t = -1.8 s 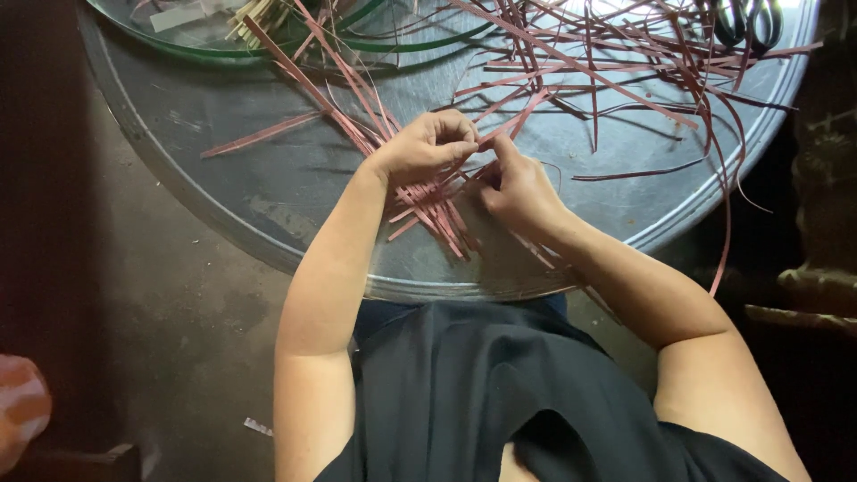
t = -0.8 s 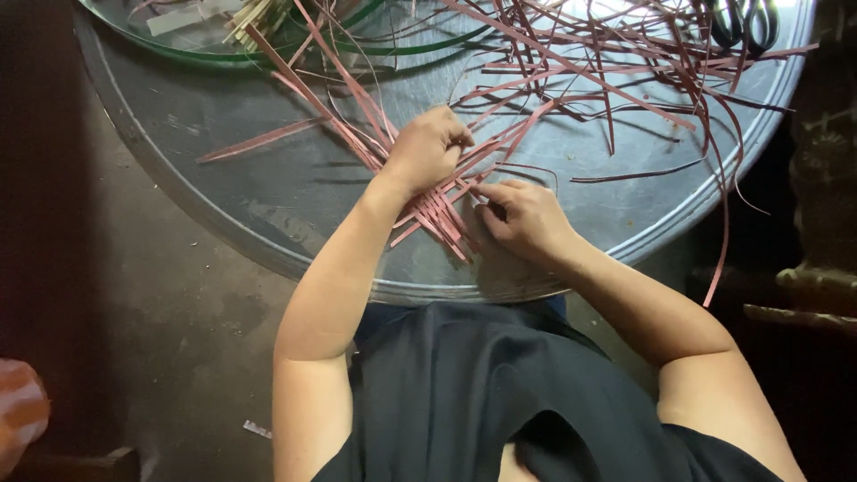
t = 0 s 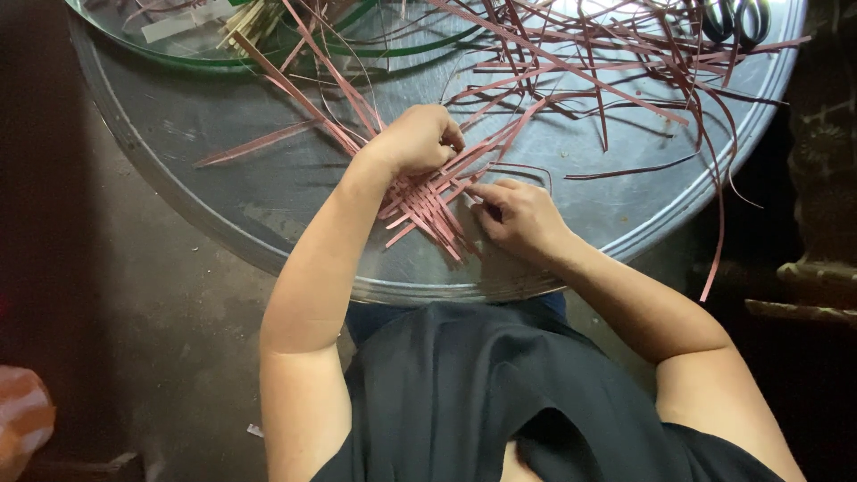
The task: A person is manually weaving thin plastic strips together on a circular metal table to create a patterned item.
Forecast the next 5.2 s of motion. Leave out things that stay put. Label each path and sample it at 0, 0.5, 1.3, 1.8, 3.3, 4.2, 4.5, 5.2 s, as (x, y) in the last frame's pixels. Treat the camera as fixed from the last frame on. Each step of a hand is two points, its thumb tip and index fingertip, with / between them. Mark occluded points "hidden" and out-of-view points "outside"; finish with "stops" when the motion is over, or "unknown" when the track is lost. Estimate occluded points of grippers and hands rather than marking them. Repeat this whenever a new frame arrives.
left hand: (451, 151)/(462, 151) (457, 159)/(462, 153) (465, 154)/(458, 158) (445, 141)/(445, 146) (398, 91)/(424, 72) (412, 126)/(416, 125) (410, 126)/(416, 135) (408, 120)/(418, 138)
right hand: (476, 209)/(467, 190) (476, 213)/(465, 190) (473, 213)/(461, 191) (473, 216)/(463, 194) (466, 199)/(463, 189) (466, 204)/(459, 195) (455, 195)/(457, 188) (481, 215)/(476, 206)

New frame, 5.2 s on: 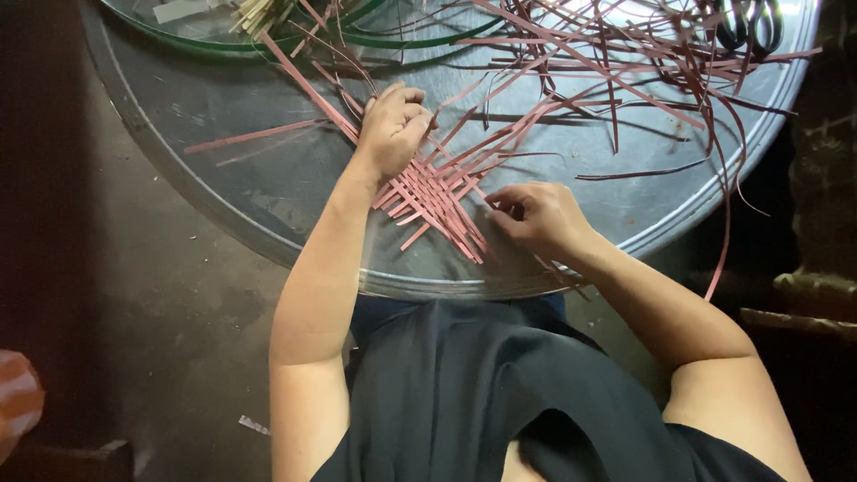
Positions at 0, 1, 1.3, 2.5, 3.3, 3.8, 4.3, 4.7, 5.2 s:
left hand: (425, 114)/(433, 133) (454, 221)/(426, 176) (452, 221)/(432, 178) (464, 234)/(435, 174) (463, 238)/(438, 176) (461, 216)/(439, 156) (461, 216)/(442, 160) (467, 228)/(448, 172) (471, 230)/(452, 175)
right hand: (494, 213)/(489, 204) (494, 234)/(495, 222) (490, 228)/(486, 220) (497, 266)/(485, 232) (505, 271)/(488, 231) (500, 272)/(481, 217) (489, 257)/(475, 206) (504, 257)/(488, 223) (494, 267)/(482, 214)

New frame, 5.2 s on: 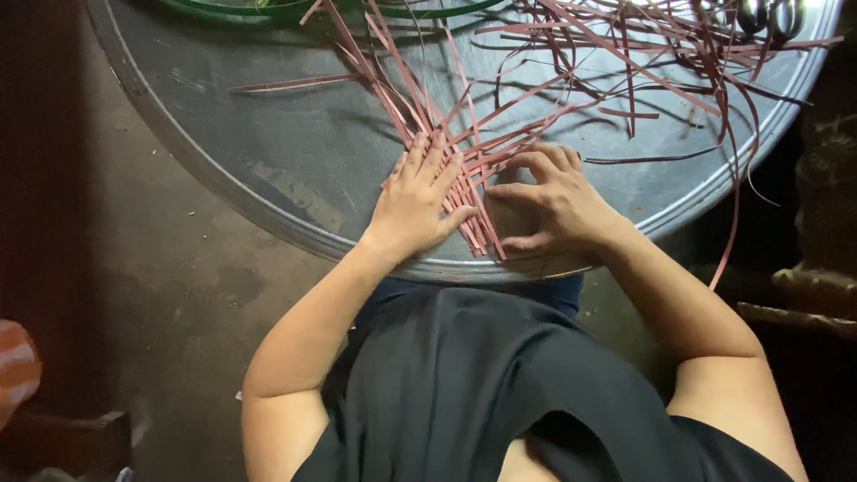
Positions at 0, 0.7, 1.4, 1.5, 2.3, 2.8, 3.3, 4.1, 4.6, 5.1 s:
pink woven strip piece: (447, 178) (461, 180) (459, 178) (459, 179) (462, 181) stops
left hand: (477, 213)/(459, 155) (487, 218)/(471, 163) (484, 221)/(460, 161) (484, 221)/(458, 158) (493, 218)/(456, 152) (489, 222)/(477, 149) (495, 224)/(486, 146) (494, 221)/(479, 152) stops
right hand: (499, 250)/(489, 196) (492, 169)/(490, 132) (481, 179)/(472, 140) (494, 175)/(495, 146) (502, 202)/(503, 176) (512, 210)/(518, 182) (502, 215)/(510, 188) (492, 223)/(500, 195) (489, 219)/(499, 183) (487, 201)/(497, 182)

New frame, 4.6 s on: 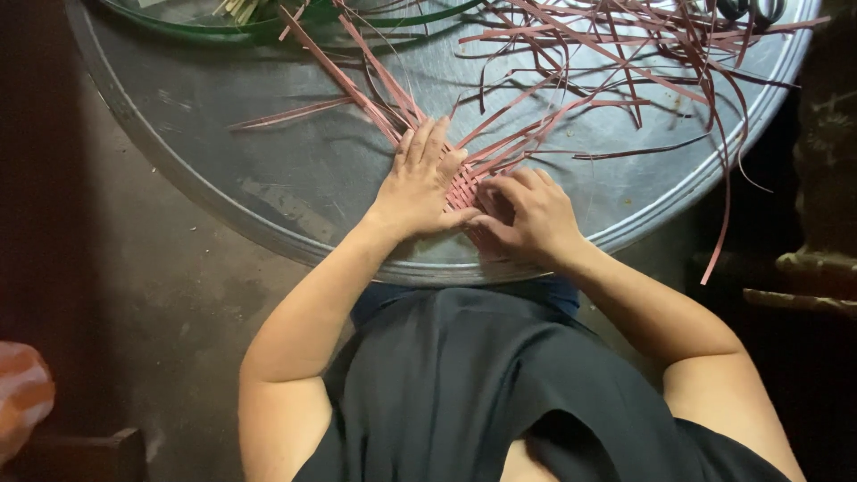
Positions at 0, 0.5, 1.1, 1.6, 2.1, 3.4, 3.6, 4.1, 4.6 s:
pink woven strip piece: (451, 185) (452, 184) (451, 179) (426, 171) (425, 168) (425, 173) stops
left hand: (482, 221)/(461, 156) (478, 219)/(460, 157) (461, 215)/(451, 144) (436, 195)/(399, 146) (428, 190)/(405, 145) (429, 190)/(410, 157) (425, 189)/(407, 168) stops
right hand: (476, 221)/(484, 185) (474, 203)/(482, 184) (466, 160)/(454, 133) (431, 166)/(423, 126) (434, 165)/(428, 126) (431, 167)/(433, 149) (432, 168)/(440, 145) stops

